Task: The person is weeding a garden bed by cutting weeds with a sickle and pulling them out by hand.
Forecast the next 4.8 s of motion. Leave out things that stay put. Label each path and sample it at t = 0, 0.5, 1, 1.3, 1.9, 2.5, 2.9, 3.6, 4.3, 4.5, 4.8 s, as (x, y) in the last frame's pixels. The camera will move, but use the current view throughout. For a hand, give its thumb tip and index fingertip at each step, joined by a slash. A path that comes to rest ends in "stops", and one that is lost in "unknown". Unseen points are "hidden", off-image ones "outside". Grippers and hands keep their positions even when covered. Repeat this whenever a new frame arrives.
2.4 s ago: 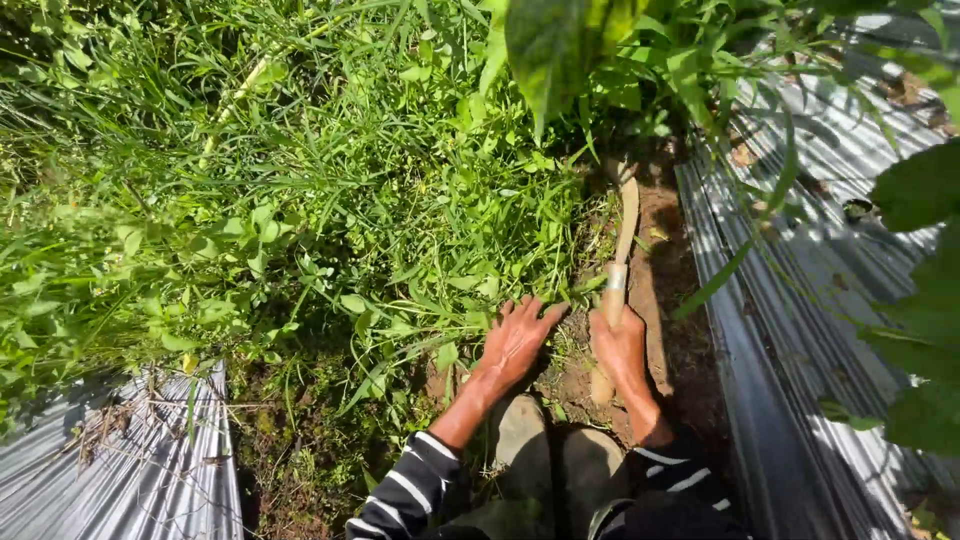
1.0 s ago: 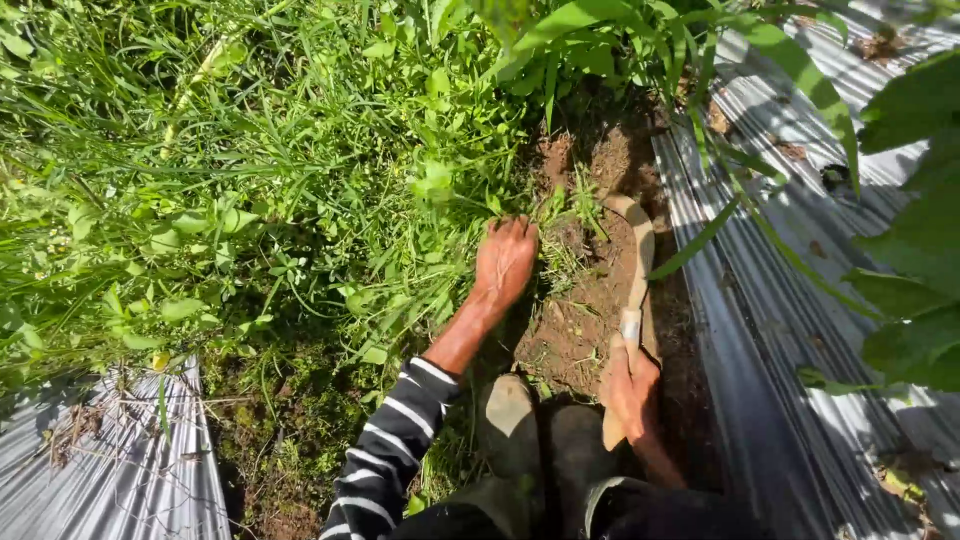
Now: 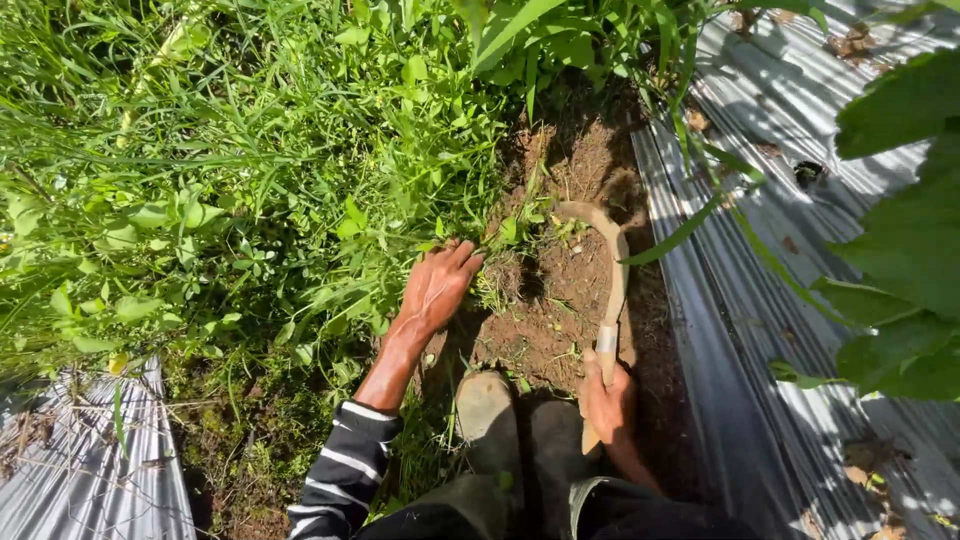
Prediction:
curved sickle with wooden handle: (614, 312) (649, 274) (640, 262) (620, 217) (610, 279) (590, 303) (601, 325) (602, 341) (634, 291) (598, 300) (575, 322)
bunch of cut green weeds: (413, 240) (435, 278) (475, 239) (457, 227) (446, 263) (429, 286) (418, 297) (433, 309) (450, 284) (397, 280) (393, 287)
left hand: (464, 267)/(478, 263) (506, 286)/(512, 267) (550, 250)/(572, 230) (491, 210)/(509, 193) (506, 262)/(500, 258) (479, 297)/(481, 296) (465, 307)/(474, 304) (480, 327)/(497, 322) (513, 296)/(526, 263) (469, 275)/(462, 271) (463, 285)/(465, 270)
right hand: (585, 352)/(584, 368) (595, 325)/(596, 334) (590, 318)/(586, 340) (578, 274)/(576, 290) (568, 332)/(574, 346) (578, 357)/(577, 363) (585, 374)/(588, 381) (586, 391)/(593, 397) (604, 355)/(598, 347) (592, 350)/(584, 353) (576, 355)/(580, 363)

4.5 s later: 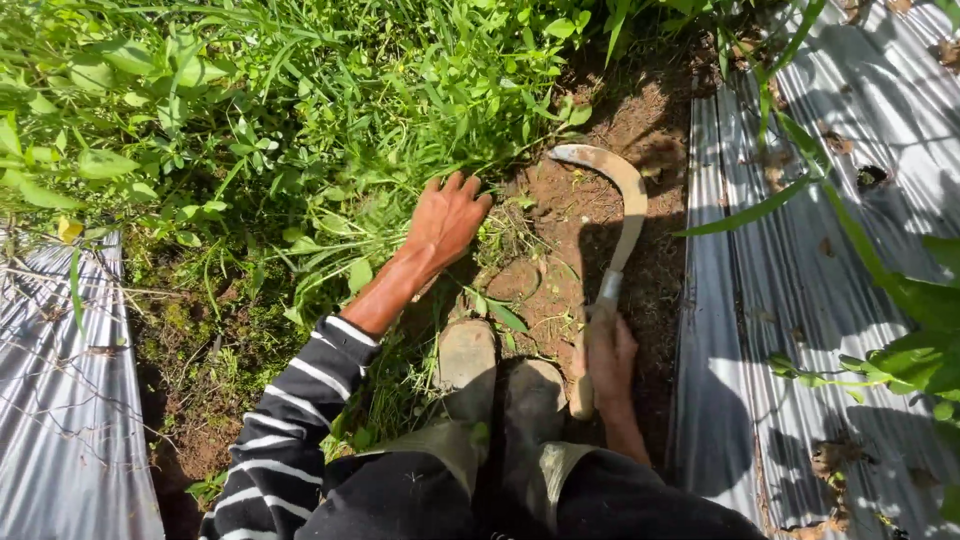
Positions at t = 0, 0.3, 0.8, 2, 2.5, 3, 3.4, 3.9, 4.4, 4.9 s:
curved sickle with wooden handle: (617, 266) (581, 285) (614, 258) (593, 257) (562, 284) (560, 296) (564, 293) (604, 282) (621, 279) (629, 298)
bunch of cut green weeds: (405, 202) (399, 210) (385, 248) (390, 275) (391, 275) (391, 280) (401, 265) (416, 240) (405, 249) (399, 261)
left hand: (484, 215)/(476, 208) (473, 224)/(479, 208) (447, 250)/(458, 242) (450, 289)/(463, 277) (449, 289)/(461, 282) (456, 286)/(466, 278) (487, 279)/(499, 254) (501, 246)/(513, 225) (478, 248)/(484, 251) (460, 266)/(462, 273)
right hand: (600, 314)/(588, 316) (576, 318)/(577, 326) (566, 315)/(571, 322) (557, 326)/(559, 322) (554, 338)/(559, 337) (563, 341)/(562, 335) (551, 345)/(556, 345) (576, 342)/(578, 344) (577, 347)/(580, 348) (579, 358)/(577, 363)

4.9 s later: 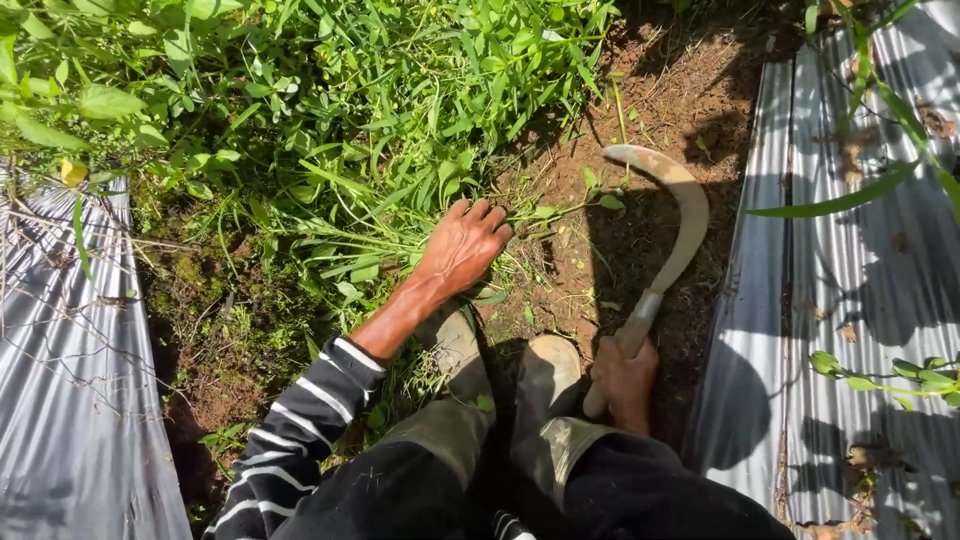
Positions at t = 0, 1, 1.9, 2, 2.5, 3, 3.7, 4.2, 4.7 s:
curved sickle with wooden handle: (662, 282) (641, 234) (611, 278) (649, 258) (662, 195) (642, 218) (650, 185) (599, 209) (630, 159)
bunch of cut green weeds: (420, 228) (414, 227) (434, 237) (437, 234) (403, 195) (412, 207) stops
left hand: (484, 237)/(486, 245) (490, 245)/(491, 246) (523, 263)/(542, 243) (529, 242)/(562, 214) (479, 194)/(491, 191) (500, 214)/(514, 198) (502, 225)/(512, 197) (501, 223)/(515, 194) (508, 225)/(512, 207)
right hand: (602, 341)/(600, 346) (592, 311)/(594, 308) (588, 342)/(593, 343) (602, 321)/(607, 321) (625, 251)/(604, 255) (602, 266)/(575, 275) (597, 239)/(579, 259) (589, 230)/(561, 250) (602, 203)/(573, 221)

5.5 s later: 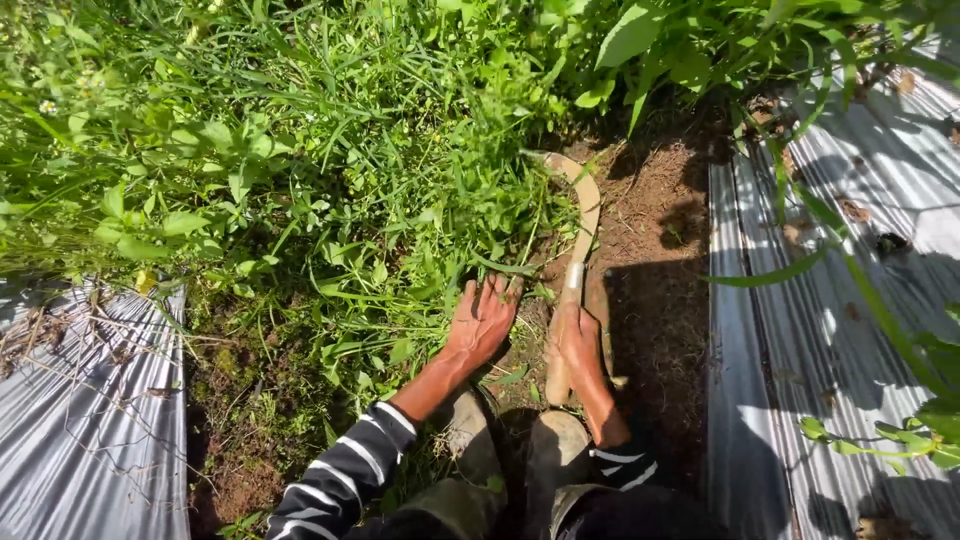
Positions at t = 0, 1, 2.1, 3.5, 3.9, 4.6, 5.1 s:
curved sickle with wooden handle: (578, 264) (573, 251) (601, 224) (600, 271) (599, 281) (575, 278) (562, 255)
left hand: (473, 284)/(524, 282) (473, 286)/(521, 283) (498, 294)/(523, 279) (483, 305)/(496, 286) (488, 305)/(522, 290) (477, 317)/(492, 282) (498, 293)/(525, 295)
right hand: (575, 285)/(556, 308) (572, 277)/(561, 303) (581, 276)/(563, 290) (599, 295)/(581, 325) (594, 310)/(581, 329) (572, 301)/(563, 328) (567, 273)/(558, 301)

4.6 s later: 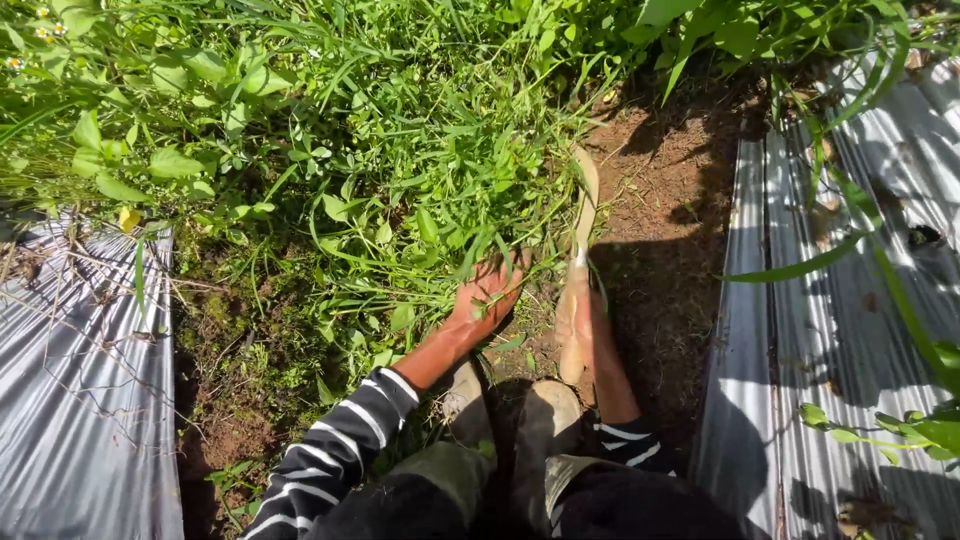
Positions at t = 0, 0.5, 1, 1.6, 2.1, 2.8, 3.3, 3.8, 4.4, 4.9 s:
curved sickle with wooden handle: (581, 255) (569, 230) (590, 226) (578, 224) (573, 241) (552, 304) (642, 279) (624, 286) (587, 306) (584, 304)
bunch of cut green weeds: (432, 273) (434, 269) (435, 273) (435, 277) (435, 277) (444, 224) (462, 218) (421, 225) (418, 231) (416, 237)
left hand: (476, 290)/(493, 255) (501, 267)/(529, 269) (510, 270)/(541, 270) (516, 275)/(550, 270) (519, 282)/(555, 273) (529, 250)/(580, 213) (522, 271)/(574, 237) (475, 234)/(500, 233) (479, 241)/(512, 245) (483, 244)/(510, 247)
right hand: (575, 278)/(564, 306) (572, 250)/(561, 278) (579, 254)/(567, 280) (578, 244)/(564, 268) (580, 254)/(564, 281) (559, 333)/(557, 358) (617, 325)/(588, 341) (582, 331)/(587, 343) (575, 350)/(579, 355) (571, 344)/(576, 338)

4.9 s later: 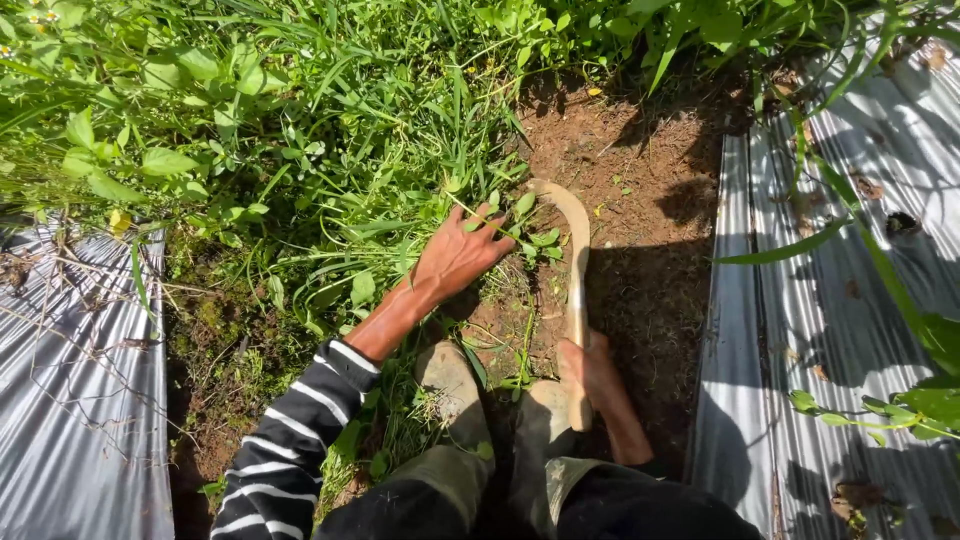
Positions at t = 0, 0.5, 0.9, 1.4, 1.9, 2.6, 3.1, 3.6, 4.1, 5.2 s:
curved sickle with wooden handle: (578, 295) (614, 247) (562, 291) (607, 246) (543, 303) (547, 288) (604, 255) (531, 291) (599, 217) (533, 223)
bunch of cut green weeds: (410, 229) (410, 233) (400, 248) (377, 291) (367, 306) (372, 266) (357, 330) (352, 320) (351, 311) (353, 309)
left hand: (476, 236)/(504, 239) (479, 244)/(507, 241) (466, 244)/(499, 245) (434, 307)/(448, 305) (428, 320)/(439, 310) (456, 238)/(480, 213) (431, 324)/(444, 299) (446, 318)/(444, 280) (431, 304)/(443, 271) (436, 301)/(443, 284)
right hand: (565, 335)/(570, 329) (567, 305)/(570, 309) (555, 320)/(560, 327) (570, 303)/(573, 312) (543, 345)/(553, 332) (549, 318)/(541, 339) (570, 292)/(561, 325) (545, 309)/(542, 351) (571, 265)/(552, 282) (533, 250)/(528, 287)

